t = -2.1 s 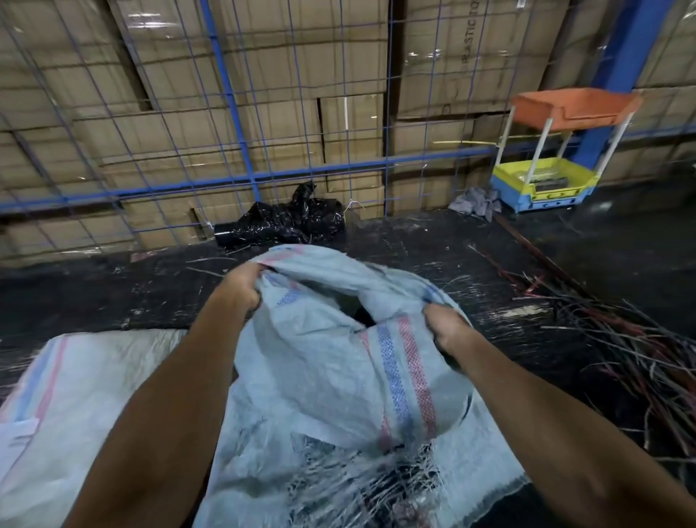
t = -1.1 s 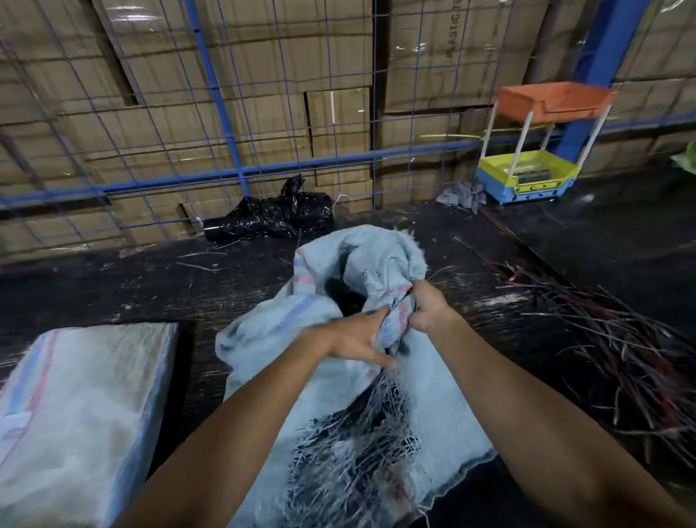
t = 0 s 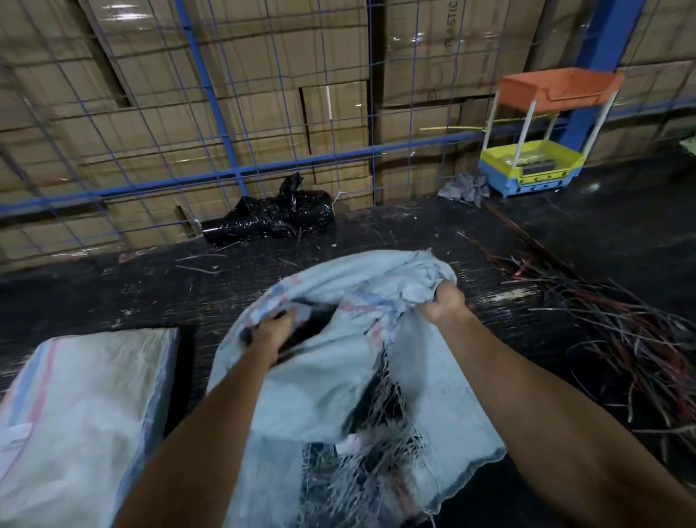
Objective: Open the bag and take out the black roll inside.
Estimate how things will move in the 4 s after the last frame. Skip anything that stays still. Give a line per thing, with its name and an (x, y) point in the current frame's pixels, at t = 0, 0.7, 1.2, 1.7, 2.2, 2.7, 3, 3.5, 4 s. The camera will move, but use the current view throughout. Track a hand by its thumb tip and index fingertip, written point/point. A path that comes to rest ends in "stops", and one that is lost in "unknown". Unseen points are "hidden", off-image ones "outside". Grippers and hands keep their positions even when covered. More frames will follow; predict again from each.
blue woven sack: (348, 376) (338, 360) (351, 380) (352, 393) (376, 412) (447, 396) (450, 390) stops
black roll with white label: hidden hidden hidden hidden hidden hidden (410, 341) (407, 353) (356, 334)
black roll with white label: hidden hidden hidden hidden (380, 364) (380, 364) (454, 335) (456, 338) (468, 343)
left hand: (301, 307)/(290, 319) (365, 393)/(352, 351) (316, 339)/(300, 345) (336, 379)/(315, 355) (345, 424)/(322, 400) (401, 394)/(399, 355) (434, 345)/(431, 327) (434, 369)/(414, 328) (365, 326)/(335, 319)
right hand: (432, 284)/(425, 280) (412, 274)/(427, 274) (421, 356)/(424, 350) (358, 341)/(352, 349) (435, 381)/(437, 379) (504, 360)/(507, 351) (463, 321)/(467, 316) (466, 339)/(464, 331) (467, 343)/(470, 315)

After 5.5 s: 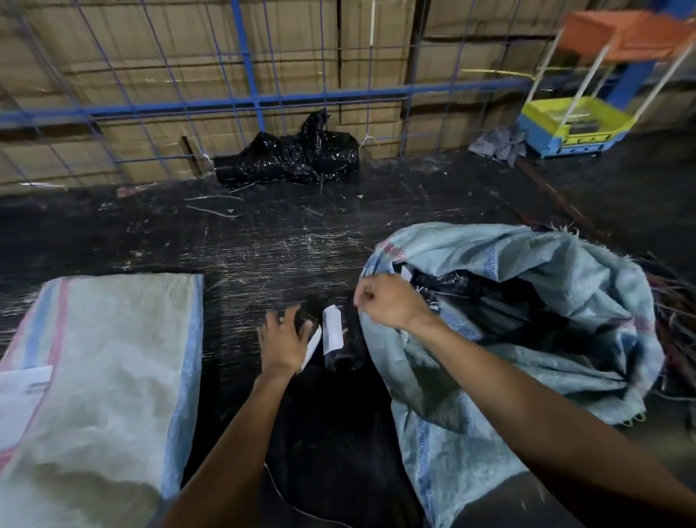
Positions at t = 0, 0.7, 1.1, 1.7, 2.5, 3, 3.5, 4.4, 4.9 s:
blue woven sack: (506, 348) (513, 325) (504, 338) (504, 338) (504, 338) (504, 338) (508, 337) (508, 326) (508, 326)
black roll with white label: hidden hidden (422, 291) (422, 278) (284, 398) (289, 363) (287, 380) stops
black roll with white label: hidden hidden (454, 273) (469, 278) (337, 387) (346, 371) stops
black roll with white label: hidden hidden hidden hidden hidden hidden (442, 247) (422, 272) (250, 259)
black roll with white label: hidden hidden hidden hidden hidden hidden (485, 253) (460, 278) (343, 254)
left hand: (309, 323)/(299, 308) (436, 240)/(424, 217) (437, 306)/(419, 272) (437, 287)/(434, 266) (305, 424)/(268, 383) (313, 347)/(305, 341) (436, 252)/(420, 246) (436, 247)/(428, 256) (256, 256)/(252, 257)
right hand: (366, 298)/(358, 306) (470, 233)/(471, 217) (451, 278)/(443, 255) (461, 256)/(460, 275) (328, 406)/(337, 342) (409, 297)/(402, 305) (510, 253)/(511, 225) (490, 254)/(486, 260) (384, 235)/(375, 233)

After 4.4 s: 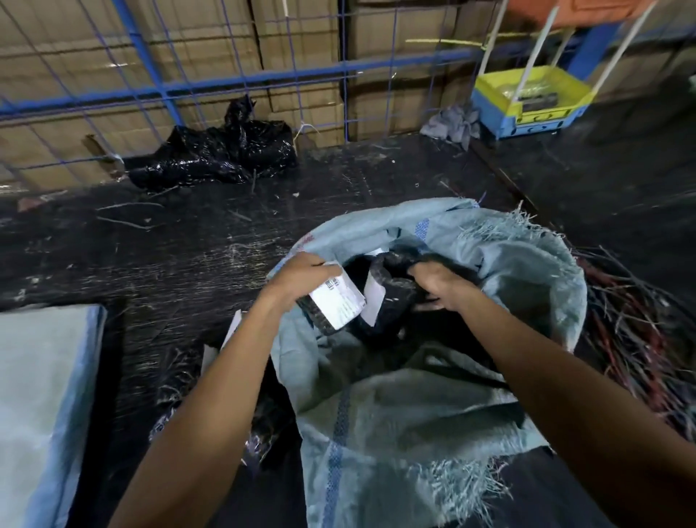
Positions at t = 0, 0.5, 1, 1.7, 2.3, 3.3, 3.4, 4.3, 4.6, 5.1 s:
black roll with white label: (329, 298) (107, 305) (187, 314) (207, 307) stops
black roll with white label: (389, 292) (252, 276) (239, 293) (272, 238) stops
black roll with white label: hidden hidden hidden hidden (374, 266) (236, 316) (167, 330) (133, 382) stops
black roll with white label: hidden hidden hidden hidden (417, 258) (337, 299) (288, 311) (220, 357) stops
left hand: (340, 271)/(333, 281) (110, 302)/(106, 303) (188, 333)/(188, 323) (322, 292)/(332, 294) (382, 245)/(372, 232) (215, 301)/(242, 304) (144, 316)/(176, 314) (170, 336)/(176, 320) (390, 348)/(395, 323) (463, 304)/(460, 305)
right hand: (408, 272)/(403, 280) (265, 266)/(257, 264) (227, 304)/(212, 268) (368, 278)/(356, 279) (411, 253)/(415, 235) (339, 285)/(327, 286) (287, 293)/(273, 283) (276, 292)/(261, 295) (435, 298)/(447, 276) (501, 308)/(507, 290)

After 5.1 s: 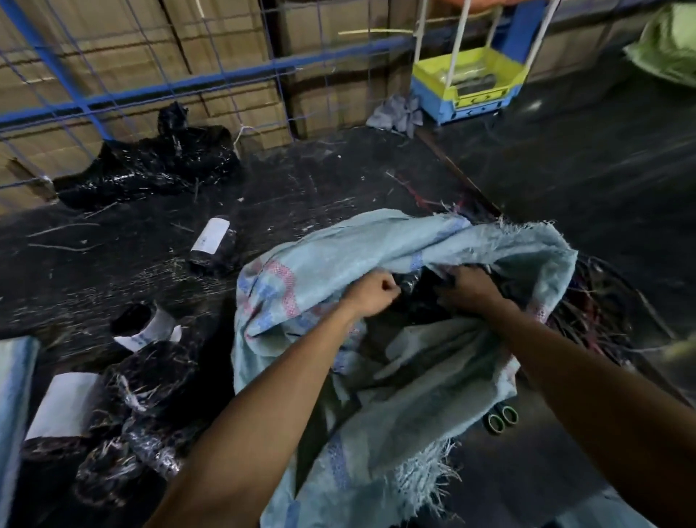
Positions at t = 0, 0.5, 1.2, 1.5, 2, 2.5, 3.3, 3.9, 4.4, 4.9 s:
blue woven sack: (391, 354) (391, 354) (391, 354) (391, 354) (391, 354) (391, 354) (403, 329) (404, 325) (413, 351) (421, 327)
black roll with white label: (411, 285) (418, 291) (267, 337) (13, 394) (8, 502) outside (39, 486) stops
black roll with white label: (446, 288) (454, 298) (355, 300) (200, 323) (220, 337) (221, 356) stops
left hand: (396, 294)/(395, 295) (412, 288)/(402, 279) (241, 330)/(265, 300) outside (20, 517)/(24, 506) (21, 472)/(6, 458) (327, 233)/(307, 213) (383, 322)/(383, 319) (370, 355)/(355, 322) (411, 198)/(385, 187)
right hand: (436, 293)/(443, 276) (430, 314)/(444, 273) (354, 268)/(347, 282) (200, 301)/(185, 289) (212, 378)/(240, 326) (228, 376)/(208, 364) (401, 224)/(401, 183) (417, 285)/(416, 274) (449, 291)/(449, 267) (438, 329)/(439, 327)

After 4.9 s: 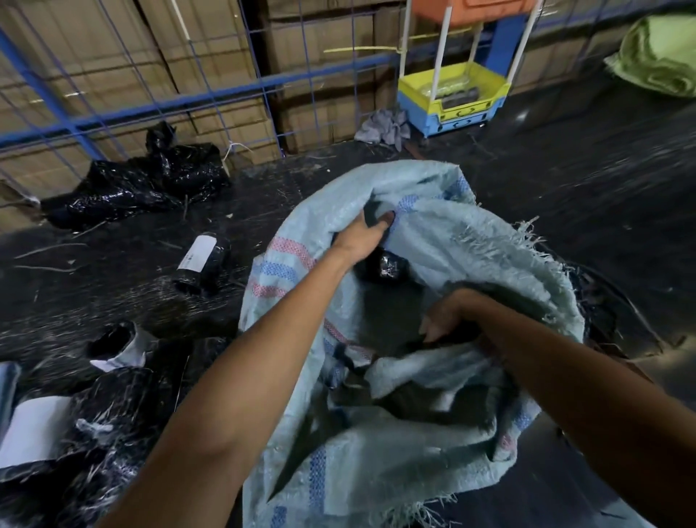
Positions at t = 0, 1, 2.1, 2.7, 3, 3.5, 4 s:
blue woven sack: (408, 343) (362, 343) stops
black roll with white label: hidden hidden (377, 244) (327, 334) (327, 348) (327, 348) (320, 347)
black roll with white label: hidden (422, 281) (410, 286) (376, 296) (380, 294) (374, 321) (390, 328)
left hand: (393, 213)/(368, 202) (398, 313)/(402, 318) (390, 240)/(356, 234) (337, 300)/(322, 316) (333, 320)/(321, 329) (327, 318)/(321, 332) (317, 326)/(324, 339)
right hand: (426, 344)/(428, 341) (418, 234)/(427, 244) (395, 259)/(404, 254) (363, 295)/(390, 292) (369, 301)/(376, 267) (385, 330)/(395, 312) (378, 322)/(357, 297)

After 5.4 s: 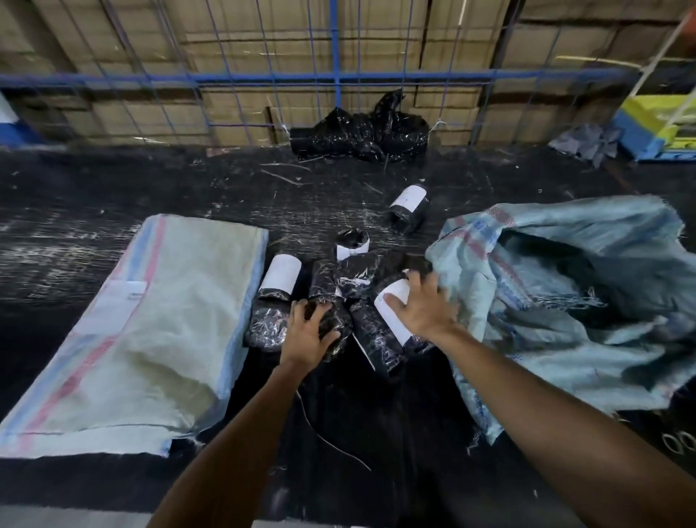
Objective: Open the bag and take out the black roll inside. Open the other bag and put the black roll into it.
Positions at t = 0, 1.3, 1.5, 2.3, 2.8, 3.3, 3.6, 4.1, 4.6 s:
white woven sack: (152, 332) (116, 339) (98, 344) (110, 332) outside (5, 189) (2, 205) outside outside
black roll with white label: (402, 314) (425, 314) (425, 314) (425, 314) hidden hidden hidden hidden hidden
left hand: (339, 331)/(328, 307) (114, 364)/(105, 369) (101, 364)/(111, 344) (98, 298)/(107, 283) outside (33, 217)/(33, 234) outside/(40, 189) outside outside
right hand: (384, 297)/(408, 274) (200, 355)/(196, 352) (181, 315)/(172, 317) (145, 267)/(126, 274) (6, 9)/(16, 6) (39, 187)/(36, 161) outside/(38, 169) (13, 190)/(28, 183) outside

